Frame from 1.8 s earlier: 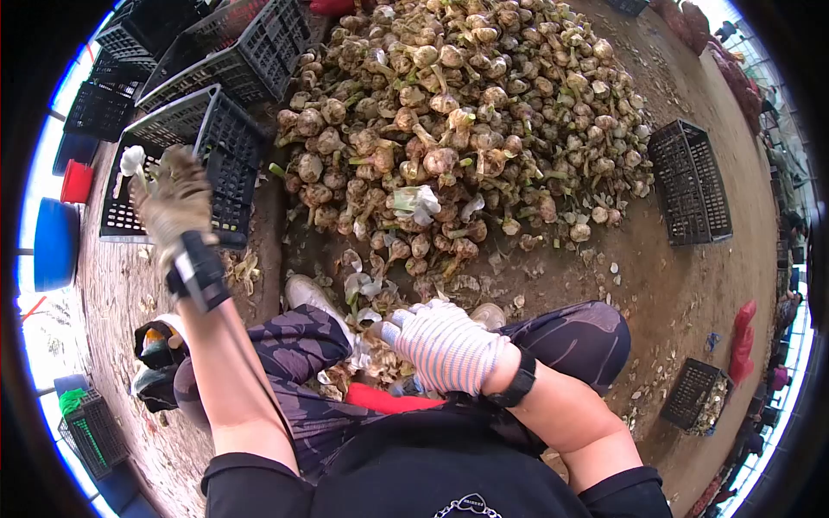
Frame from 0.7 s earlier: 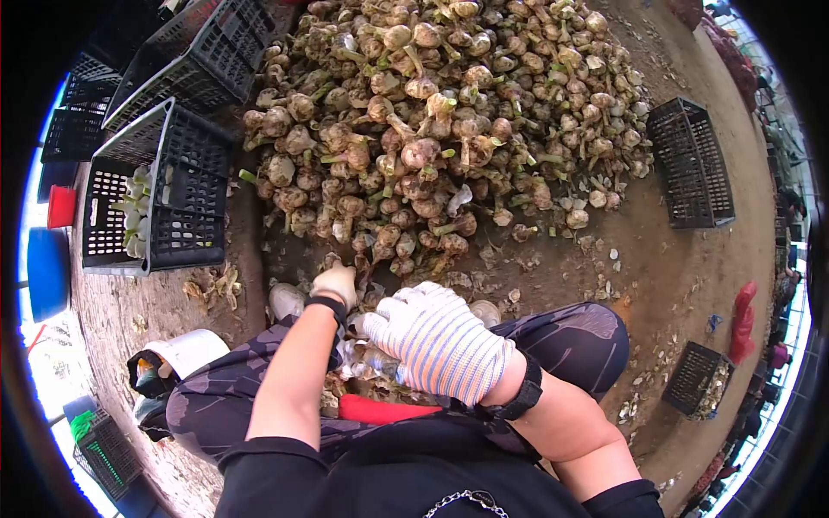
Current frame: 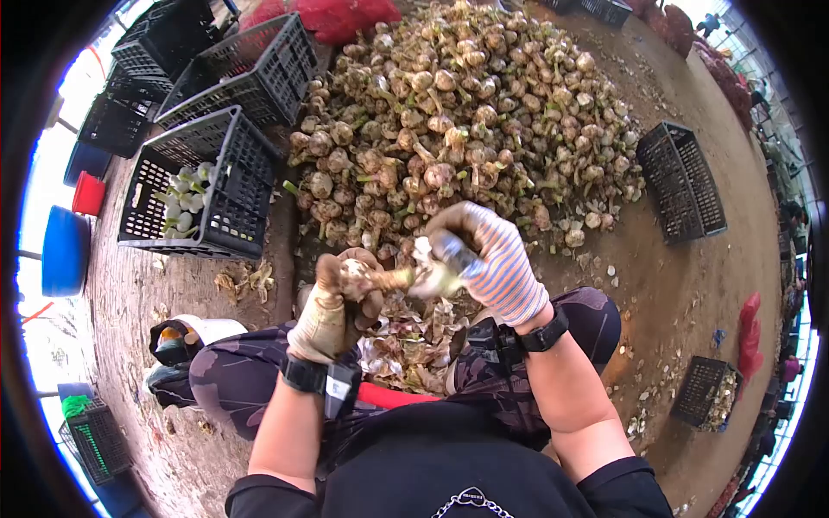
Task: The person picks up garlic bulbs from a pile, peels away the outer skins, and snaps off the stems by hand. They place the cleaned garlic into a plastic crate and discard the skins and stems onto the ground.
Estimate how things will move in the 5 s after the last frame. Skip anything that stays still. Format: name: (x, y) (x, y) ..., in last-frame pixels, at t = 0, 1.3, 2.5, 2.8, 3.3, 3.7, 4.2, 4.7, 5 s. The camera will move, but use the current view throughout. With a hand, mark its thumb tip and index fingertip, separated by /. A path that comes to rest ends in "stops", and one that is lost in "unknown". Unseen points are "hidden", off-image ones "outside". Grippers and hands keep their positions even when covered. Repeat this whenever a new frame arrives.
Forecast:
garlic bulb: (358, 277) (394, 446) (403, 222) (395, 241) (345, 217) (338, 193) hidden hidden hidden
garlic bulb: hidden hidden hidden hidden hidden hidden (377, 214) (384, 207) (416, 229)
left hand: (319, 256)/(369, 268) (435, 469)/(397, 426) (384, 215)/(377, 192) (415, 239)/(412, 233) (307, 207)/(335, 208) (301, 182)/(322, 181) (382, 209)/(375, 198) (383, 194)/(386, 190) (412, 231)/(409, 203)
right hand: (435, 240)/(434, 233) (431, 460)/(398, 428) (448, 220)/(430, 208) (450, 230)/(433, 215) (451, 250)/(445, 227) (409, 285)/(395, 262) (424, 329)/(421, 321) (425, 295)/(411, 269) (421, 236)/(415, 234)

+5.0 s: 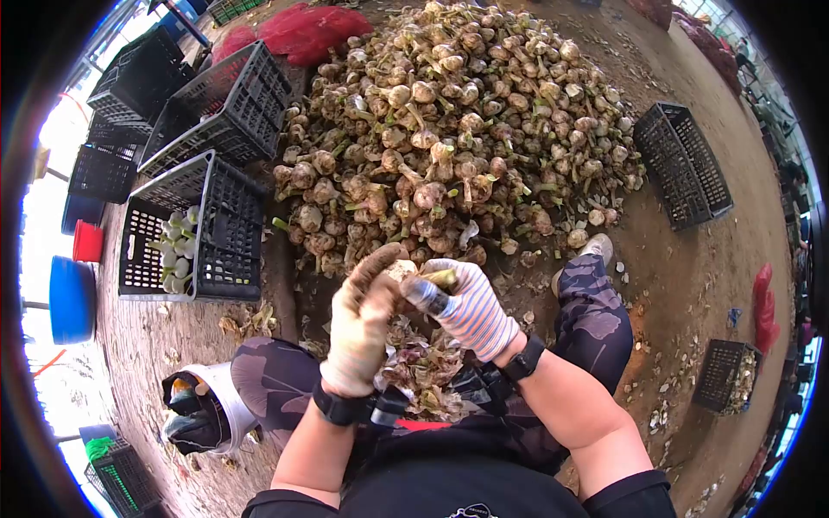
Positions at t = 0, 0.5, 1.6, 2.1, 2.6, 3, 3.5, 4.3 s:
garlic bulb: (400, 278) (416, 347) (402, 355) (389, 347) (395, 341) (387, 328) (388, 342) (384, 363)
left hand: (396, 282)/(392, 248) (425, 345)/(405, 293) (412, 342)/(379, 298) (409, 337)/(372, 300) (412, 336)/(383, 297) (380, 323)/(368, 272) (364, 336)/(361, 270) (408, 363)/(375, 310)
right hand: (404, 289)/(400, 284) (420, 305)/(408, 321) (422, 323)/(392, 291) (417, 326)/(392, 286) (412, 322)/(395, 274) (424, 319)/(399, 277) (444, 343)/(395, 288) (406, 382)/(405, 360)

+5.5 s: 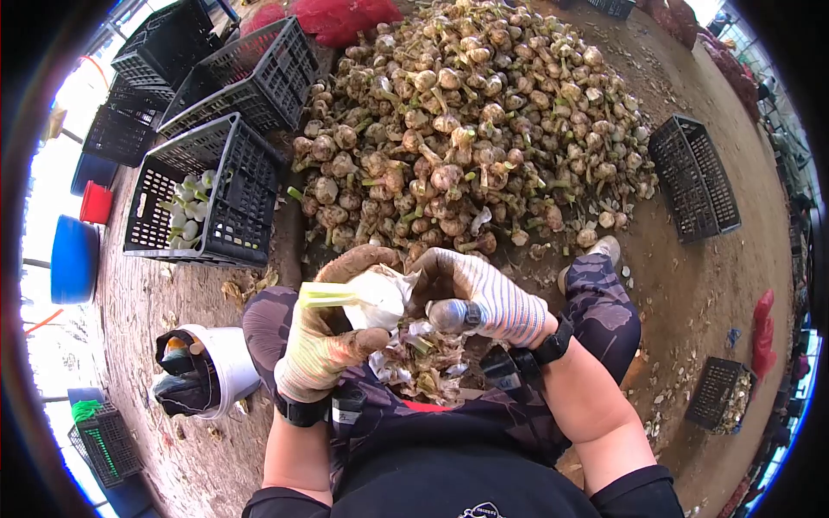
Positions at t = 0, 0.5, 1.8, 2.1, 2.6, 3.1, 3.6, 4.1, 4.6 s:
garlic bulb: (376, 298) (396, 273) (417, 273) (415, 285) (210, 206) hidden hidden hidden hidden
garlic bulb: hidden hidden hidden hidden hidden (408, 248) (410, 262) (419, 296) (413, 291)
left hand: (397, 341)/(377, 254) (360, 270)/(385, 238) (372, 309)/(377, 260) (395, 304)/(392, 268) (357, 200)/(363, 199) (423, 264)/(413, 237) (437, 291)/(407, 212) (415, 325)/(446, 261) (433, 299)/(422, 248)
right hand: (423, 317)/(410, 287) (422, 292)/(425, 278) (416, 283)/(417, 252) (443, 245)/(436, 240) (493, 216)/(469, 207) (530, 195)/(493, 194) (456, 253)/(444, 264) (446, 287)/(422, 282) (437, 269)/(419, 256)

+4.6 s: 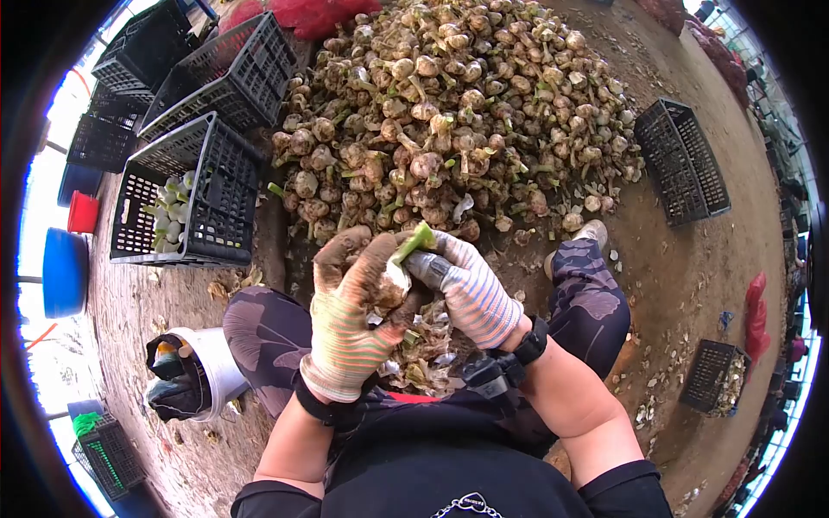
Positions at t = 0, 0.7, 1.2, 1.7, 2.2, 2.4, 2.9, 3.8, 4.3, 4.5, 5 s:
garlic bulb: (387, 284) (387, 275) (357, 263) (177, 185) hidden hidden hidden hidden hidden hidden hidden
garlic bulb: hidden hidden hidden (396, 253) (396, 253) (396, 253) (378, 203) (387, 277) (378, 282) (369, 267) (372, 271)
left hand: (408, 291)/(393, 240) (402, 279)/(390, 251) (316, 252)/(333, 232) (161, 199)/(176, 188) (249, 157)/(254, 142) (388, 247)/(387, 240) (384, 205)/(380, 184) (386, 302)/(408, 277) (380, 301)/(395, 282) (391, 295)/(352, 238) (334, 243)/(379, 238)
right hand: (411, 260)/(393, 247) (423, 249)/(406, 237) (401, 342)/(384, 322) (413, 362)/(395, 351) (402, 368)/(390, 343) (404, 353)/(397, 337) (397, 256)/(394, 271) (421, 258)/(400, 277) (410, 270)/(394, 280) (426, 273)/(399, 263) (408, 266)/(389, 249)

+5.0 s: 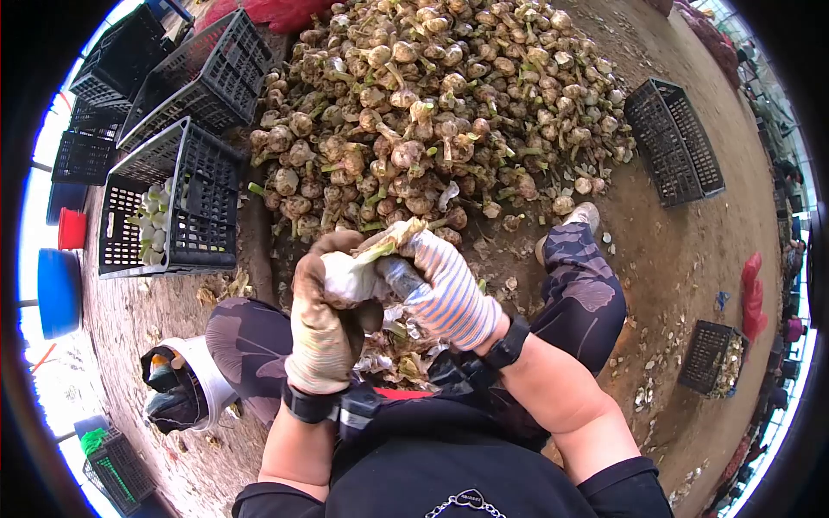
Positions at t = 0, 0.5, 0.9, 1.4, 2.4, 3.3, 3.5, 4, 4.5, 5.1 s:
garlic bulb: (346, 278) (349, 270) (315, 239) (343, 249) hidden hidden hidden hidden hidden hidden
garlic bulb: hidden hidden hidden hidden hidden (385, 283) (380, 282) (376, 278) (367, 279) (342, 271)
left hand: (304, 251)/(354, 239) (359, 262)/(360, 254) (278, 232)/(296, 228) (311, 249)/(324, 243) (390, 216)/(388, 204) (396, 309)/(384, 259) (372, 310)/(383, 249) (373, 304)/(380, 244) (366, 310)/(369, 245) (356, 293)/(344, 231)
right hand: (385, 269)/(363, 252) (408, 244)/(404, 223) (414, 295)/(402, 287) (360, 284)/(356, 250) (384, 347)/(371, 333) (396, 250)/(386, 263) (392, 261)/(381, 261) (392, 260)/(377, 256) (383, 267)/(371, 259) (378, 263)/(361, 252)

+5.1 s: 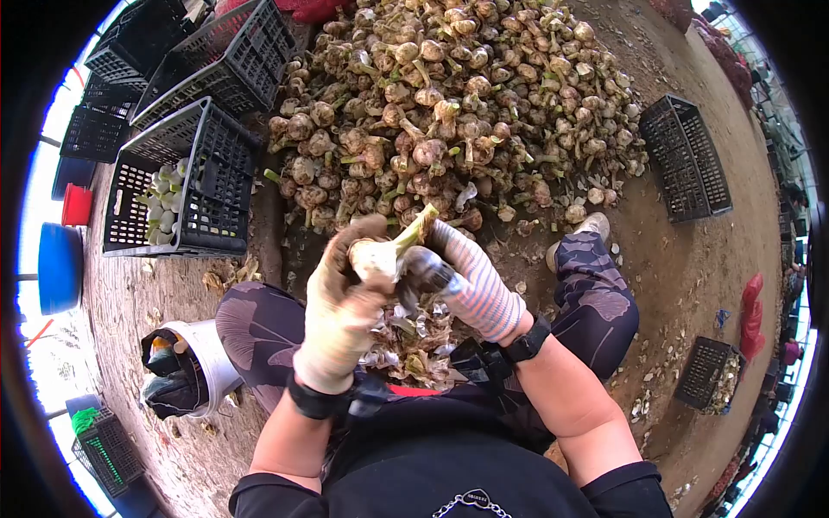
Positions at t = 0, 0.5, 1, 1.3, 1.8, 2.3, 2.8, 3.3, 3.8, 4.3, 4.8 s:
garlic bulb: (374, 262) (389, 269) (383, 258) (330, 233) (365, 250) (345, 257) (354, 254) (366, 259) (244, 212) hidden hidden
left hand: (392, 284)/(379, 222) (392, 252)/(370, 222) (335, 237)/(357, 229) (284, 234)/(306, 224) (346, 252)/(335, 246) (299, 243)/(301, 244) (316, 247)/(312, 250) (323, 246)/(327, 254) (206, 226)/(228, 216) (412, 264)/(414, 251) (392, 253)/(405, 239)
right hand: (411, 255)/(392, 245) (429, 258)/(411, 246) (407, 331)/(383, 318) (411, 297)/(394, 265) (381, 292)/(403, 261) (408, 271)/(399, 256) (378, 297)/(378, 283) (385, 284)/(376, 285) (388, 299)/(387, 304) (418, 354)/(417, 342) (440, 276)/(447, 242)

